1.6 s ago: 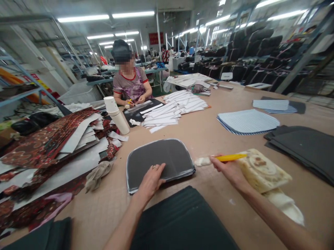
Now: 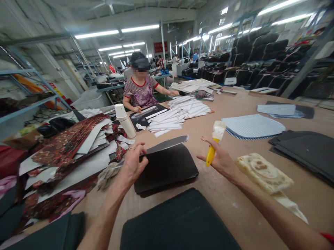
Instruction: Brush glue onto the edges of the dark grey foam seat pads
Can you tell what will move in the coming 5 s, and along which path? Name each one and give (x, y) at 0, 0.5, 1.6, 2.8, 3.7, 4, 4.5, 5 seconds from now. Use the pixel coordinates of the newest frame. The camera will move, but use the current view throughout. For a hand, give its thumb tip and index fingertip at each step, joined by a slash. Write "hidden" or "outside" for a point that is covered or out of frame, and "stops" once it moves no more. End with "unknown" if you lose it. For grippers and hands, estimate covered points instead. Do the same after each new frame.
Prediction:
yellow-handled glue brush: (214, 143) (264, 143) hidden outside outside outside outside outside
dark grey foam seat pad: (164, 145) (185, 161) hidden outside outside outside outside outside
left hand: (142, 158)/(145, 156) (95, 222)/(54, 184) outside/(117, 247) outside outside outside unknown
right hand: (198, 155)/(201, 140) (230, 162)/(235, 149) unknown

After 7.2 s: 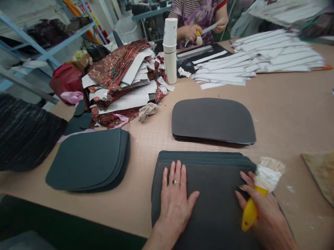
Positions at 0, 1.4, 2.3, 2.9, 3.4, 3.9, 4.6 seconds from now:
yellow-handled glue brush: (259, 194) (268, 200) (255, 196) (252, 192) (253, 190) (256, 193) (248, 191)
dark grey foam seat pad: (214, 212) (213, 217) (218, 208) (216, 206) (215, 203) (216, 204) (210, 210)
left hand: (196, 190)/(185, 167) (207, 198)/(209, 175) (160, 187)/(159, 176) (156, 186)/(156, 176) (154, 183)/(159, 175) (154, 182)/(161, 175) (155, 182)/(161, 176)
right hand: (237, 194)/(239, 189) (248, 197)/(246, 192) (231, 196)/(235, 191) (230, 196)/(233, 184) (231, 196)/(234, 189) (233, 196)/(234, 184) (228, 192)/(227, 181)

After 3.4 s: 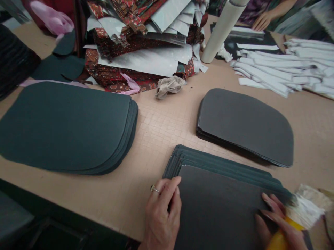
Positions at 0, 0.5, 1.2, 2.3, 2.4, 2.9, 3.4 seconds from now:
yellow-handled glue brush: (292, 224) (291, 225) (289, 225) (271, 207) (300, 215) (297, 220) (300, 223)
dark grey foam seat pad: (230, 219) (229, 219) (229, 227) (242, 230) (249, 238) outside outside
left hand: (173, 189)/(182, 180) (172, 187)/(182, 180) (174, 187)/(184, 181) (181, 184)/(196, 174) (179, 184)/(196, 174) (251, 208)/(247, 178) (191, 188)/(190, 166)
right hand: (254, 217)/(260, 211) (254, 218)/(256, 204) (255, 214)/(257, 203) (253, 204)/(252, 200) (275, 208)/(275, 204) (267, 212)/(271, 206) (268, 213)/(272, 208)

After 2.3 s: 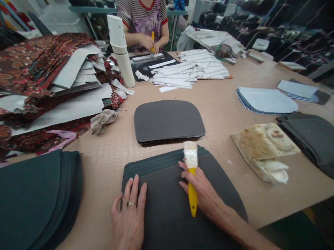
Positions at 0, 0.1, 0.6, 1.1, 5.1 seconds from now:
yellow-handled glue brush: (192, 176) (208, 170) (213, 175) (214, 178) (319, 200)
dark grey foam seat pad: (177, 208) (182, 210) (193, 219) stops
left hand: (133, 203)/(146, 185) (132, 204)/(145, 185) (183, 186)/(173, 166) (137, 201)/(120, 187) (155, 210)/(144, 187)
right hand: (183, 181)/(181, 180) (198, 175)/(196, 172) (199, 180)/(199, 174) (198, 181)/(199, 175) (315, 202)/(296, 196)

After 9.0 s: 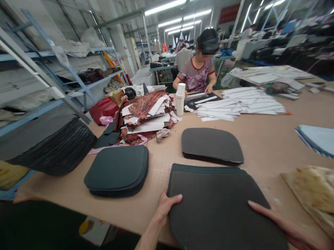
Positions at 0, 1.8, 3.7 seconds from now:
dark grey foam seat pad: (219, 212) (198, 200) hidden
stack of dark green pads: (219, 212) (201, 185) hidden
left hand: (182, 196)/(178, 183) (158, 197)/(149, 177) unknown

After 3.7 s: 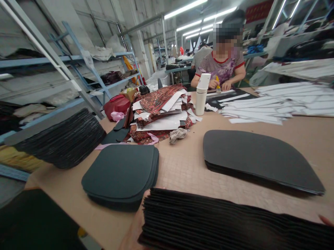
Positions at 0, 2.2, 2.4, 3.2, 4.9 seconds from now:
dark grey foam seat pad: hidden outside (9, 123) (22, 125) (34, 124)
stack of dark green pads: hidden outside (12, 131) (25, 131) (37, 131)

